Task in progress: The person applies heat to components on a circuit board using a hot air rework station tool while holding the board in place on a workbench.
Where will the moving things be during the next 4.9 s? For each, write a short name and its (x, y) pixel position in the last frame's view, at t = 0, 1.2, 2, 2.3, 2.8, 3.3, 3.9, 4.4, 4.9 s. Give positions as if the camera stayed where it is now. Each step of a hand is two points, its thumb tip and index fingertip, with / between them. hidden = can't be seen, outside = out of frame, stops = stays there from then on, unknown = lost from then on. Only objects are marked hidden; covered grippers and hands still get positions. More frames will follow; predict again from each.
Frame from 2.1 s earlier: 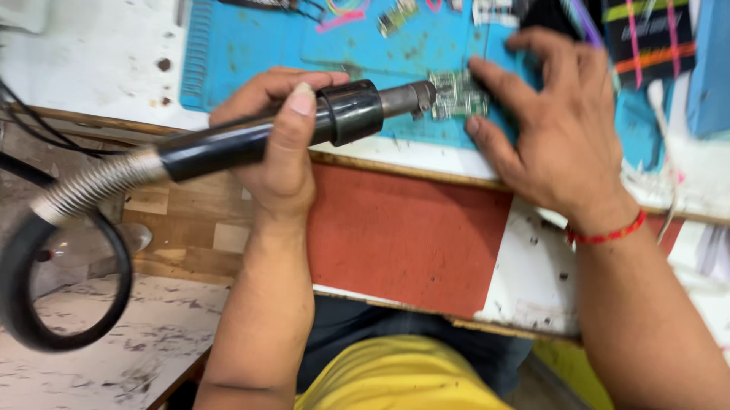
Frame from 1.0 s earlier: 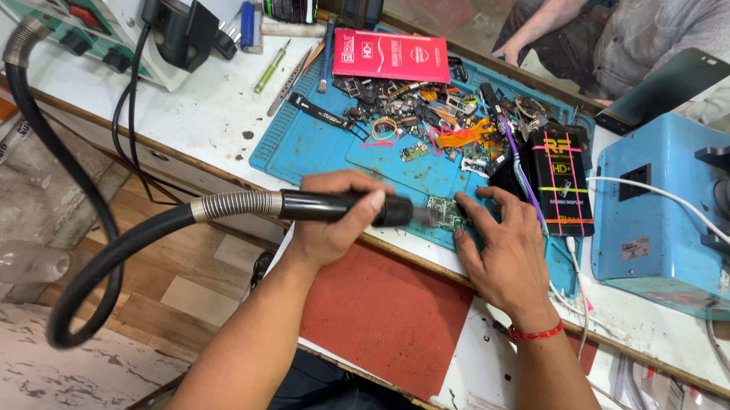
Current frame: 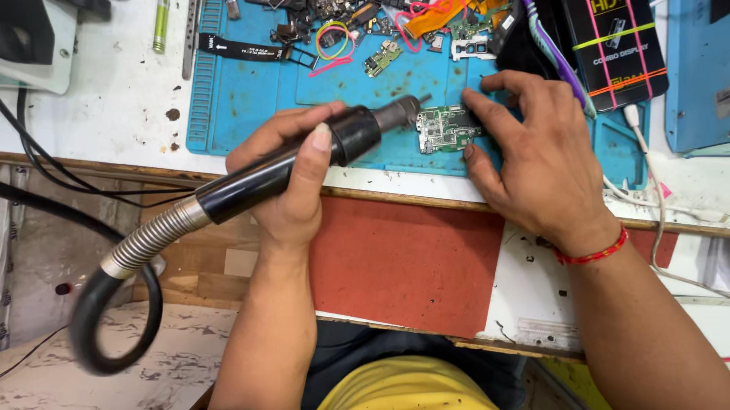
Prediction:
black hot air wand with hose: (281, 170) (303, 173) (266, 174) (286, 170) (300, 167) (289, 175) (305, 172) (313, 174) (305, 170)
small green circuit board: (448, 129) (451, 131) (464, 127) (461, 127) (458, 128) (454, 128) (453, 122) stops
left hand: (322, 134)/(329, 111) (350, 141)/(354, 126) (306, 145)/(325, 130) (332, 135)/(340, 120) (352, 140)/(356, 123) (344, 139)/(351, 126) (357, 144)/(363, 129) (367, 151)/(370, 125) (359, 143)/(361, 119)
right hand: (473, 153)/(468, 97) (472, 152)/(466, 104) (492, 144)/(474, 99) (478, 150)/(468, 101) (476, 154)/(466, 103) (469, 149)/(473, 100) (476, 145)/(482, 103) (485, 141)/(484, 103) (483, 143)/(478, 105)

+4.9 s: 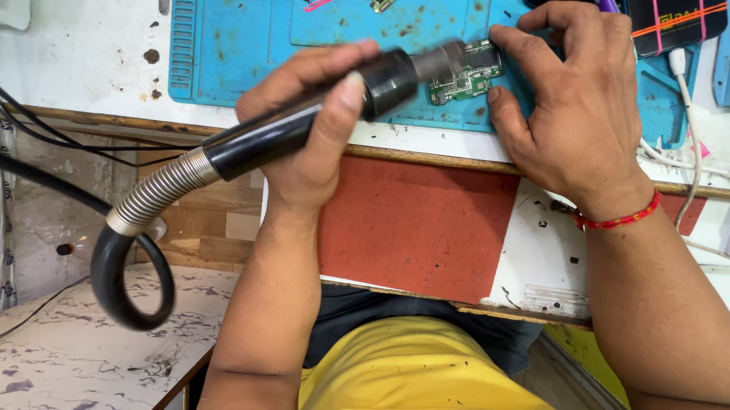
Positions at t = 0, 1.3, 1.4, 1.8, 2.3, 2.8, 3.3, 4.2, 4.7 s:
black hot air wand with hose: (297, 124) (313, 118) (312, 133) (301, 120) (310, 126) (250, 138) (271, 127) (269, 126) (288, 135)
left hand: (361, 91)/(363, 61) (379, 95)/(377, 69) (374, 98)/(375, 75) (369, 88)/(370, 66) (374, 93)/(375, 71) (295, 80)/(307, 74) (327, 88)/(339, 75) (325, 80)/(339, 69) (348, 95)/(354, 72)
right hand: (505, 95)/(503, 47) (502, 98)/(507, 48) (503, 99)/(505, 49) (502, 98)/(504, 47) (506, 98)/(508, 48) (519, 95)/(520, 48) (480, 105)/(497, 54) (492, 97)/(492, 47) (494, 96)/(494, 46)

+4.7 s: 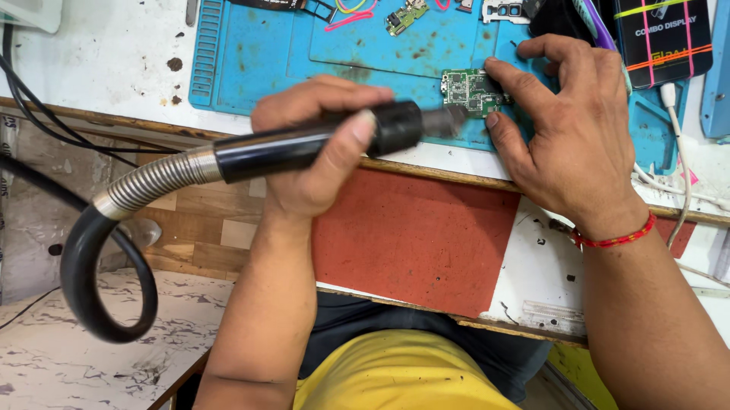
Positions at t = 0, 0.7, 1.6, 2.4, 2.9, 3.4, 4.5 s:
black hot air wand with hose: (303, 146) (303, 144) (305, 139) (309, 134) (296, 133) (298, 151) outside
left hand: (362, 112)/(368, 91) (355, 108)/(362, 88) (370, 115)/(372, 93) (373, 112)/(372, 90) (363, 105)/(365, 86) (357, 122)/(366, 105) outside
right hand: (494, 120)/(495, 75) (495, 117)/(495, 74) (494, 124)/(495, 77) (489, 118)/(506, 68) (490, 120)/(505, 74) (499, 125)/(494, 67) (505, 121)/(511, 59)

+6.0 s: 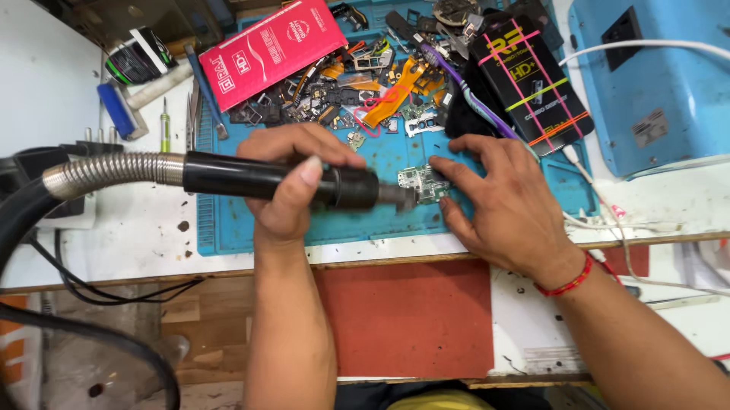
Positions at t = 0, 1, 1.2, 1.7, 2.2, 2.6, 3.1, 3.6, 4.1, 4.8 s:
black hot air wand with hose: (265, 180) (277, 186) (278, 188) (266, 183) (267, 187) (274, 192) (277, 190) (284, 190) (282, 185) (286, 183)
left hand: (314, 169)/(329, 166) (327, 169)/(338, 172) (332, 179)/(343, 178) (314, 164)/(329, 162) (321, 168)/(329, 168) (326, 173)/(333, 170) (334, 174)/(343, 169) (337, 170)/(342, 168) (334, 164)/(337, 164) (337, 162)/(342, 164)

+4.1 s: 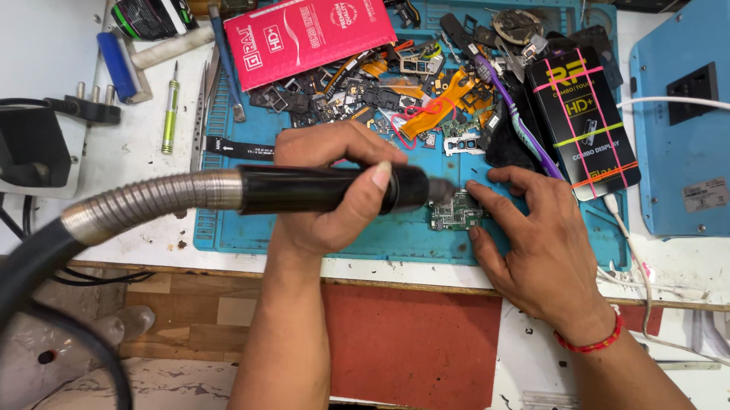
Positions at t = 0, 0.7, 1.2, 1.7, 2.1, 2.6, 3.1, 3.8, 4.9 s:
black hot air wand with hose: (319, 189) (323, 186) (330, 181) (326, 184) (293, 249) (293, 222) (304, 252) (315, 272) (308, 259)
small green circuit board: (457, 210) (459, 211) (457, 209) (456, 212) (463, 212) (463, 215) (468, 221) (461, 220) (455, 210)
left hand: (386, 178)/(383, 175) (390, 175)/(389, 175) (395, 179)/(394, 178) (392, 167)/(397, 165) (338, 232)/(371, 207) (321, 193)/(350, 191) (336, 230)/(351, 207) (356, 260)/(365, 232) (349, 243)/(355, 219)
right hand: (474, 233)/(470, 186) (476, 233)/(474, 186) (475, 231)/(470, 186) (473, 231)/(477, 191) (476, 236)/(479, 190) (478, 237)/(482, 191) (483, 243)/(485, 201) (477, 245)/(477, 200) (474, 231)/(469, 191)

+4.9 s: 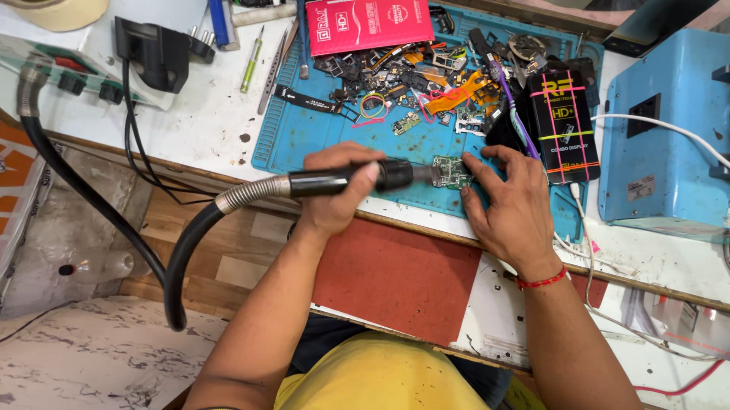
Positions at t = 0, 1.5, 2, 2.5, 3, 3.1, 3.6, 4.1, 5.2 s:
black hot air wand with hose: (340, 180) (338, 188) (316, 191) (336, 192) (346, 193) (343, 186) (345, 187) (345, 185) (315, 185)
small green circuit board: (453, 172) (450, 171) (445, 157) (447, 179) (445, 181) (445, 182) (447, 184) (446, 180) (445, 178)
left hand: (374, 170)/(379, 159) (375, 179)/(378, 168) (343, 180)/(360, 166) (369, 183)/(377, 170) (380, 189)/(385, 171) (378, 177)/(381, 161) (382, 181)/(384, 162) (385, 185)/(387, 161) (343, 165)/(351, 156)
right hand: (465, 190)/(466, 158) (461, 191)/(470, 152) (447, 190)/(470, 160) (465, 194)/(464, 164) stops

